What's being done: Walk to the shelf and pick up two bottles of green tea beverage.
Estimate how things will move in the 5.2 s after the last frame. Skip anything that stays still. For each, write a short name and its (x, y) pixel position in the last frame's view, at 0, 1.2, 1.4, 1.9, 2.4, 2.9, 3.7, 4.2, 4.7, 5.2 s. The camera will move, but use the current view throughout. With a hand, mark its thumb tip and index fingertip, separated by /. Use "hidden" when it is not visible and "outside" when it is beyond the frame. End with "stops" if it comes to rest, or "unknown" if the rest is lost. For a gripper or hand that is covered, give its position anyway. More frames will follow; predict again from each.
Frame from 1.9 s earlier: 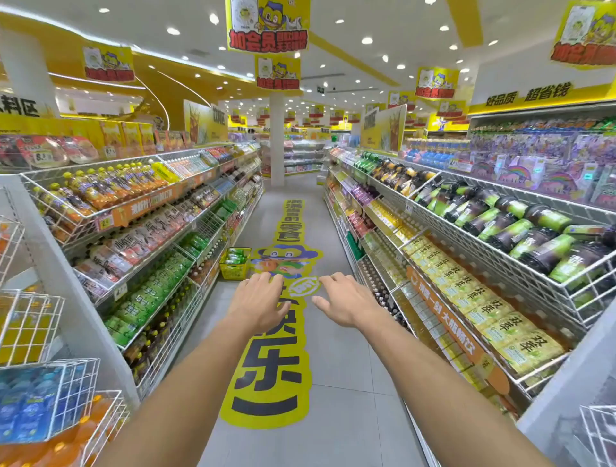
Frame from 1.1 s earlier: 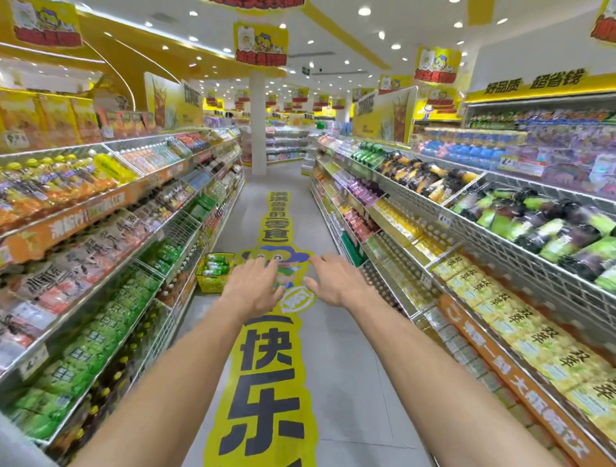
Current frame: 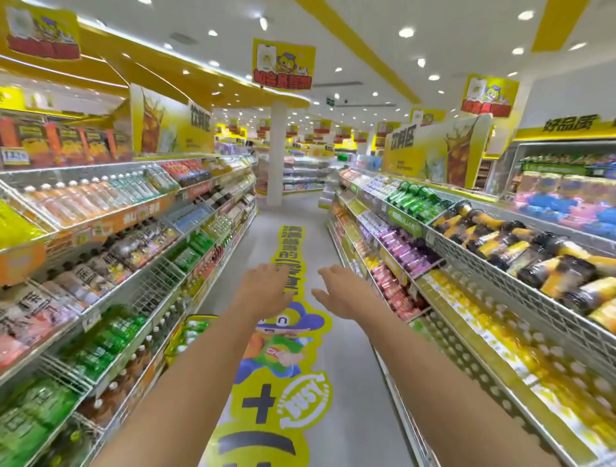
green tea bottle: hidden hidden hidden hidden hidden hidden (200, 308) (199, 337) (199, 338) (193, 321)
green tea bottle: hidden hidden hidden hidden hidden hidden (200, 301) (197, 322) (198, 322) (192, 309)
left hand: (293, 292)/(282, 273) (283, 214)/(277, 209) (273, 213)/(268, 209) (255, 200)/(251, 197) (200, 225)/(190, 225) (195, 240)/(185, 241) (206, 307)/(199, 312) (192, 332)/(186, 338) (194, 333)/(184, 339) (187, 319)/(178, 323)
right hand: (314, 288)/(323, 275) (290, 211)/(292, 208) (283, 210)/(285, 207) (258, 196)/(259, 194) (207, 218)/(203, 218) (196, 236)/(191, 237) (209, 301)/(206, 302) (192, 321)/(193, 319) (192, 322)/(191, 318) (188, 310)/(181, 307)

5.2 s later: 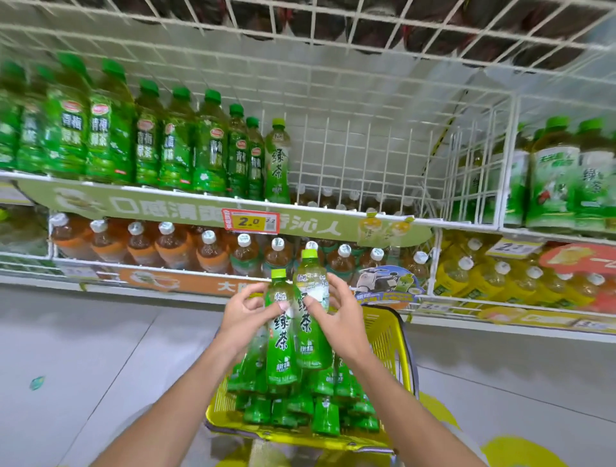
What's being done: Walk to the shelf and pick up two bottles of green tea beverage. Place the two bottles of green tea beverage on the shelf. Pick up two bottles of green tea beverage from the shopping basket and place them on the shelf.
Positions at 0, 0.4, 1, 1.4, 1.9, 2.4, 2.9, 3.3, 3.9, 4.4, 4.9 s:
green tea bottle: (280, 332) (292, 230) (302, 138) (302, 153) (308, 161) (309, 164) stops
green tea bottle: (312, 310) (335, 226) (338, 145) (331, 160) (330, 170) (331, 171) (334, 173) (337, 165) stops
left hand: (285, 309)/(272, 289) (301, 205)/(282, 190) (317, 107)/(301, 107) (317, 131)/(302, 129) (320, 137)/(303, 144) (319, 144)/(305, 150) (327, 151)/(313, 150) (339, 162)/(310, 163) (301, 206)/(273, 178) (289, 318)/(266, 299) (273, 336)/(254, 325)
right hand: (305, 298)/(325, 273) (334, 214)/(350, 186) (337, 129)/(342, 110) (322, 140)/(331, 137) (324, 151)/(329, 153) (328, 152)/(335, 158) (328, 155)/(341, 160) (337, 161)/(353, 157) (308, 194)/(323, 167) (308, 306)/(322, 290) (317, 325)/(334, 320)

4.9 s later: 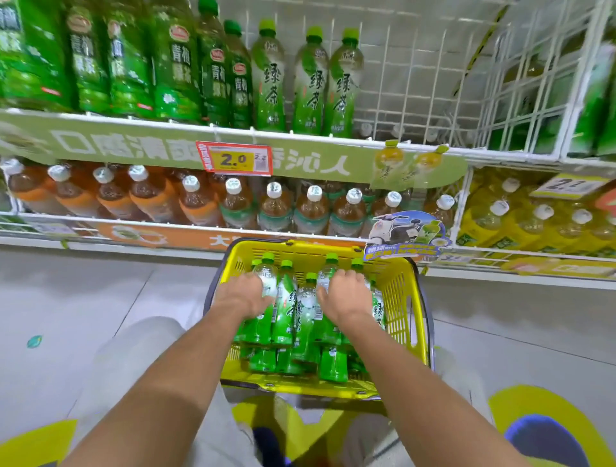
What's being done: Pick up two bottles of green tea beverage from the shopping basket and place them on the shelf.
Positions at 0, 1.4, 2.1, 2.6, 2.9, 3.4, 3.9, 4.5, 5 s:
green tea bottle: (262, 301) (272, 268) (354, 77) (374, 59) (361, 90) (364, 103) (369, 107) stops
green tea bottle: (329, 300) (316, 263) (417, 65) (419, 66) (395, 101) (391, 111) (399, 112) stops
left hand: (273, 295)/(253, 283) (283, 265)/(265, 242) (422, 11)/(373, 14) (433, 2)/(373, 1) (391, 57)/(371, 36) (389, 72)/(380, 61) (394, 79)/(376, 70) (390, 76)/(372, 71) (380, 77)/(372, 68)
right hand: (323, 283)/(342, 278) (298, 253)/(319, 215) outside outside/(439, 1) (407, 53)/(409, 53) (397, 67)/(396, 70) (409, 72)/(413, 66) (402, 73)/(407, 70) (402, 77)/(405, 74)

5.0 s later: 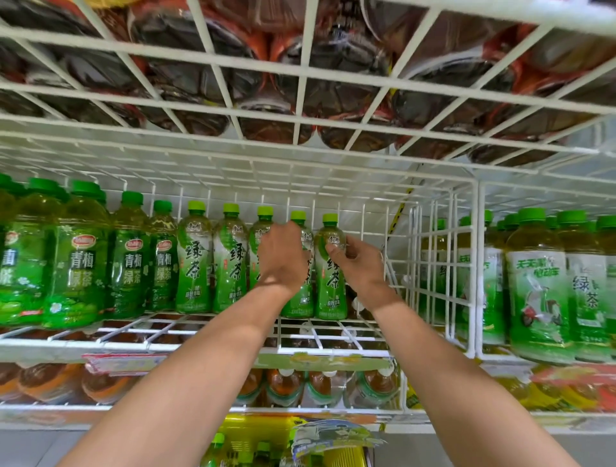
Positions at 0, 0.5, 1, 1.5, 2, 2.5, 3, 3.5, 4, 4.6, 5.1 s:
left hand: (304, 251)/(296, 243) (298, 272)/(286, 259) (263, 345)/(238, 284) outside/(61, 427) outside outside outside outside outside outside outside/(179, 457)
right hand: (327, 246)/(332, 240) (325, 250)/(331, 250) (298, 329)/(315, 272) outside/(149, 412) outside outside/(315, 465) outside/(303, 464) outside outside outside outside/(254, 424)

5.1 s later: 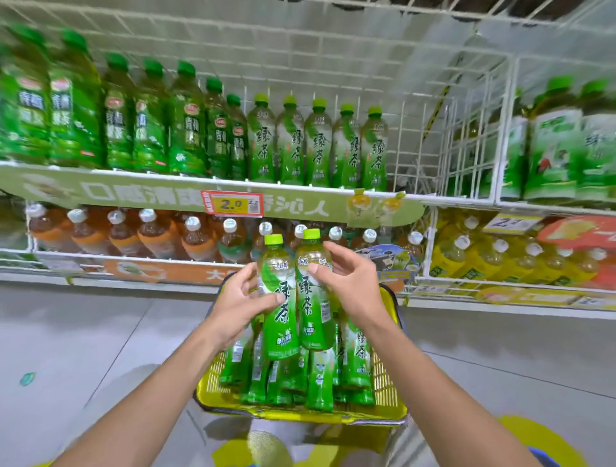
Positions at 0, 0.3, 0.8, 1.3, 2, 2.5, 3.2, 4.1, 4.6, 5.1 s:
green tea bottle: (278, 299) (309, 226) (385, 104) (399, 101) (409, 142) (410, 148) (407, 154) (404, 158) (404, 161) (403, 153)
green tea bottle: (315, 291) (344, 232) (416, 126) (432, 119) (446, 138) (442, 146) (440, 147) (437, 150) (437, 152) (433, 154)
left hand: (286, 301)/(271, 263) (318, 234)/(301, 189) (400, 111)/(369, 65) (409, 109)/(390, 78) (423, 143)/(405, 128) (421, 149)/(408, 96) (414, 153)/(407, 108) (420, 137)/(413, 114) (418, 139)/(412, 116) (418, 118)/(399, 114)
right hand: (310, 269)/(323, 244) (340, 206)/(357, 179) (422, 93)/(437, 77) (440, 91)/(441, 81) (433, 104)/(456, 98) (428, 118)/(449, 106) (425, 127)/(445, 114) (427, 128)/(433, 112) (425, 132)/(433, 112) (425, 116)/(432, 105)

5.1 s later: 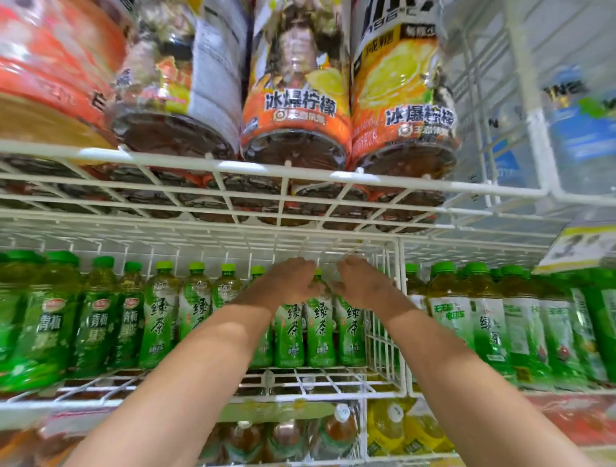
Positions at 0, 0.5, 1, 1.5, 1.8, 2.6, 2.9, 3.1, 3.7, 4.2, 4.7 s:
green tea bottle: hidden hidden outside outside outside outside outside outside outside outside (96, 408)
green tea bottle: hidden hidden outside outside outside outside outside outside outside outside (163, 408)
left hand: (324, 289)/(307, 281) (256, 327)/(232, 308) (76, 450)/(56, 405) outside outside outside outside outside outside outside/(116, 438) (137, 346)/(144, 336)
right hand: (331, 285)/(340, 269) (272, 325)/(293, 322) (74, 446)/(128, 382) outside outside outside outside outside outside outside/(147, 439) (151, 340)/(217, 313)

